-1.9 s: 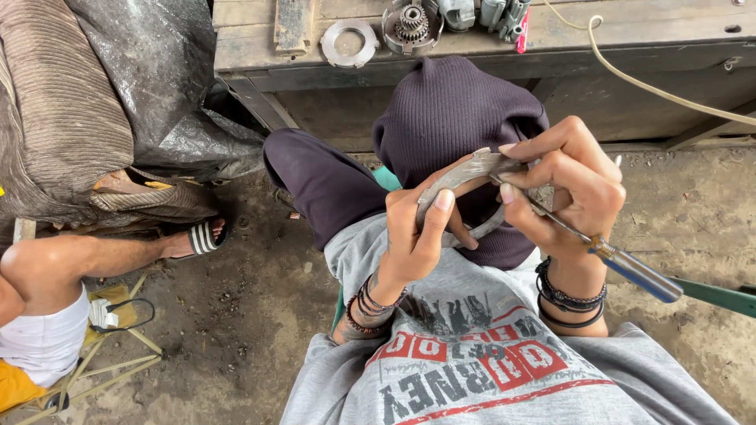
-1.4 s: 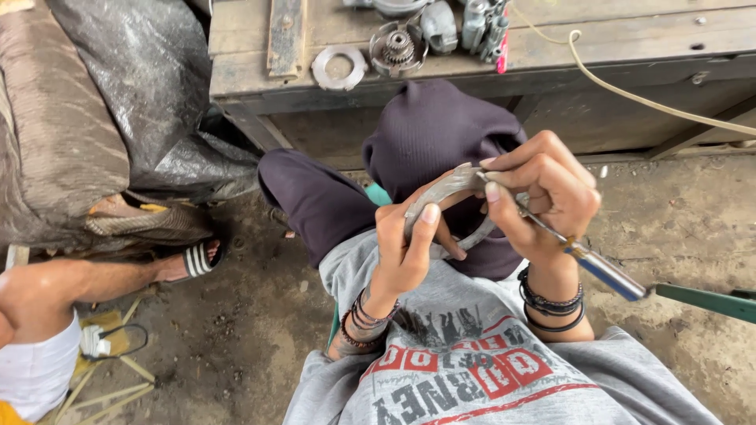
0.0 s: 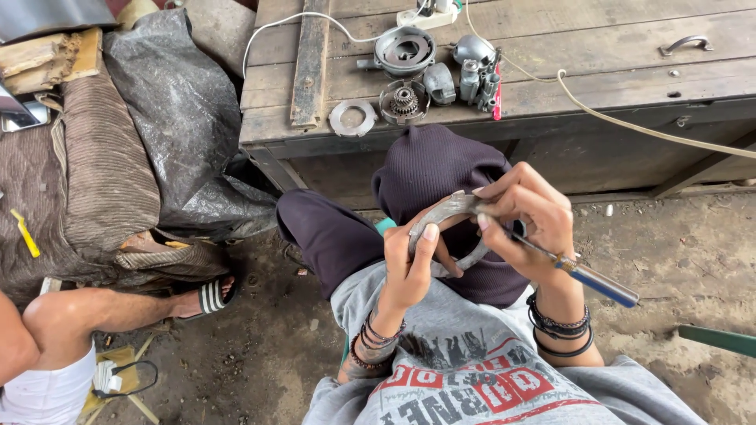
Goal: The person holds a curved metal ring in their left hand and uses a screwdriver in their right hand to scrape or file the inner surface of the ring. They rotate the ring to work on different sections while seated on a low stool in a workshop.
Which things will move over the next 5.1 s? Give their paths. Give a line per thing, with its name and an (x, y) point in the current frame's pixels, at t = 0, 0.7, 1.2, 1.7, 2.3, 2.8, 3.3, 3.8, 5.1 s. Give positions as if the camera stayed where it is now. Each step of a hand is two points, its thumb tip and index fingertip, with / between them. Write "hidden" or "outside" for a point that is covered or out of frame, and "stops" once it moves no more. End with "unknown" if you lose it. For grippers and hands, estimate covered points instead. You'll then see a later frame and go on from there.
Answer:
left hand: (438, 224)/(469, 228) (435, 225)/(461, 199) (437, 225)/(463, 208) (435, 227)/(457, 197) stops

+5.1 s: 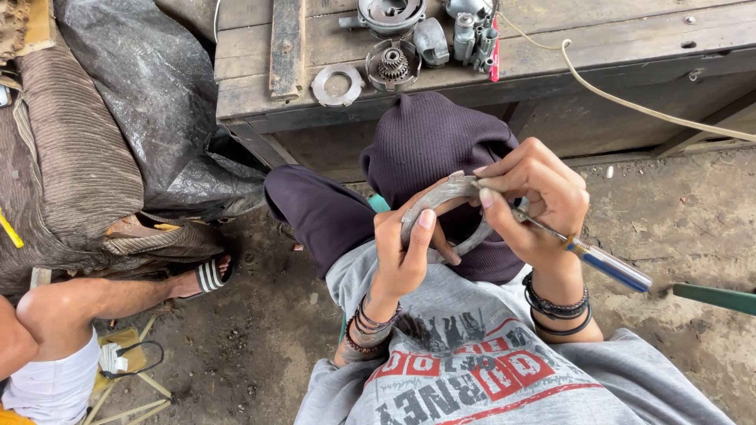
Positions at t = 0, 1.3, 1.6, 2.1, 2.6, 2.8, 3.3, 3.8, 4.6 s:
grey metal ring plate: (441, 192) (444, 192) (445, 192) (452, 197) (455, 197) (453, 191) (451, 189) stops
blue-handled screwdriver: (569, 242) (566, 246) (568, 246) (571, 231) (602, 251) (571, 262) (564, 259) stops
left hand: (431, 211)/(456, 174) (434, 210)/(457, 178) (436, 209)/(459, 177) (437, 213)/(462, 181) (431, 219)/(462, 189) (428, 214)/(462, 178) (432, 207)/(461, 172) (434, 210)/(454, 171) (434, 209)/(453, 172)
right hand: (484, 184)/(484, 185) (481, 188)/(484, 186) (483, 186)/(485, 187) (499, 174)/(495, 172) (536, 187)/(544, 185) (488, 209)/(498, 203) (492, 204)/(491, 201) (482, 193)/(486, 199) (481, 194)/(488, 204)

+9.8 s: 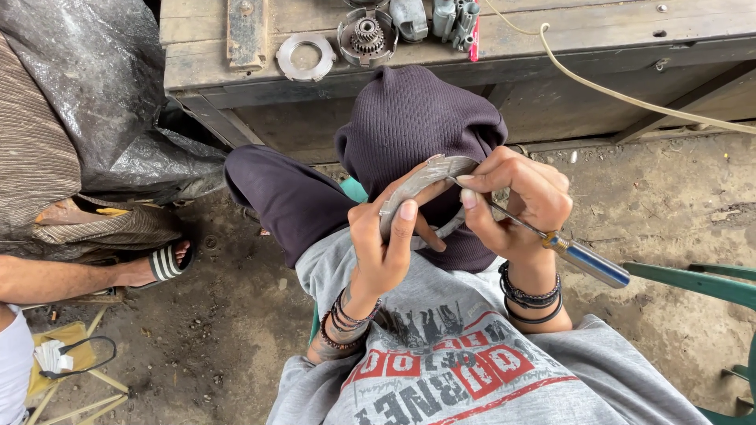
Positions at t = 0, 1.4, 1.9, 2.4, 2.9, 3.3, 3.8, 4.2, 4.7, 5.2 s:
blue-handled screwdriver: (546, 237) (537, 231) (536, 239) (535, 232) (540, 241) (531, 240) (528, 236) (532, 234) (532, 235) (550, 236)
right hand: (458, 185)/(460, 187) (466, 164)/(464, 165) (454, 182)/(460, 179) (451, 173)/(452, 173) (469, 180)/(474, 175) (453, 179)/(461, 177) (453, 174)/(462, 173) (454, 171)/(462, 171) (455, 172)/(462, 171) (463, 189)/(469, 180)

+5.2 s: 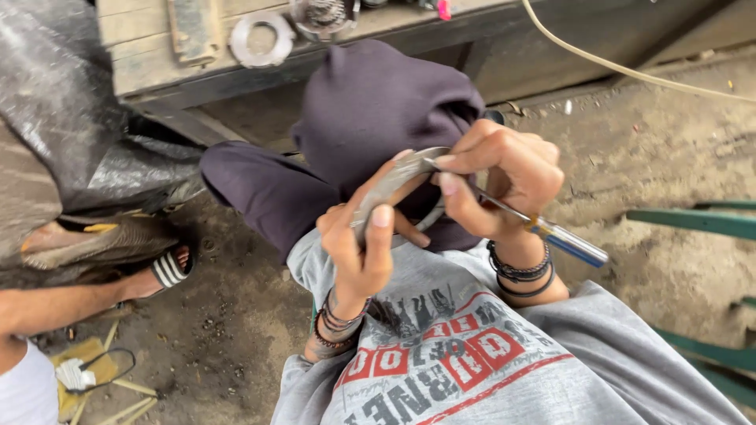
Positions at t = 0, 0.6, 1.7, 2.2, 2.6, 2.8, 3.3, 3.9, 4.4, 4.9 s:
grey metal ring plate: (397, 177) (377, 195) (399, 178) stops
blue-handled screwdriver: (529, 221) (584, 195) (574, 203) (571, 211) stops
left hand: (381, 205)/(405, 156) (390, 234)/(360, 173) (408, 207)/(392, 178) (403, 209)/(385, 186) (405, 211)/(390, 173) (404, 212)/(387, 175) (412, 208)/(395, 176) (408, 208)/(388, 168) (408, 206)/(388, 163) (405, 209)/(388, 170)
right hand: (430, 177)/(439, 165) (478, 168)/(472, 177) (490, 153)/(493, 166) (489, 168)/(486, 178) (490, 167)/(485, 178) (491, 172)/(490, 185) (484, 168)/(488, 180) (485, 166)/(492, 181) (489, 163)/(488, 174) (489, 171)/(490, 185)

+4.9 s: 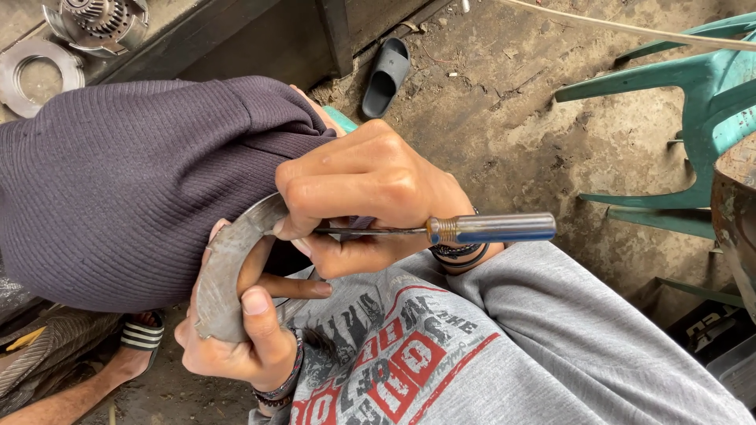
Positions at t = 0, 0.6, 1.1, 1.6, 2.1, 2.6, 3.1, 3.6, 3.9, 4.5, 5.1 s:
grey metal ring plate: (232, 246) (231, 246) (231, 247) (228, 246) (228, 246) (224, 245) (223, 248) (233, 245) (228, 251) (224, 250) (215, 251)
blue-handled screwdriver: (421, 230) (416, 230) (416, 231) (416, 232) (415, 231) (409, 226) (413, 232) (389, 224) (412, 232) (409, 244) (401, 242)
left hand: (244, 283)/(221, 227) (247, 284)/(228, 228) (244, 286)/(216, 233) (242, 285)/(217, 232) (238, 289)/(213, 238) (239, 286)/(217, 233) (233, 281)/(219, 231) (245, 282)/(219, 227) (241, 288)/(208, 236) (243, 297)/(239, 257) (226, 291)/(232, 247)
right hand: (286, 228)/(309, 233) (282, 216)/(306, 227) (283, 221)/(298, 226) (284, 224)/(301, 233) (284, 219)/(300, 230) (278, 216)/(291, 223) (281, 223)/(291, 231) (272, 191)/(282, 196) (282, 226)/(297, 231) (272, 224)/(299, 239) (270, 225)/(279, 238)

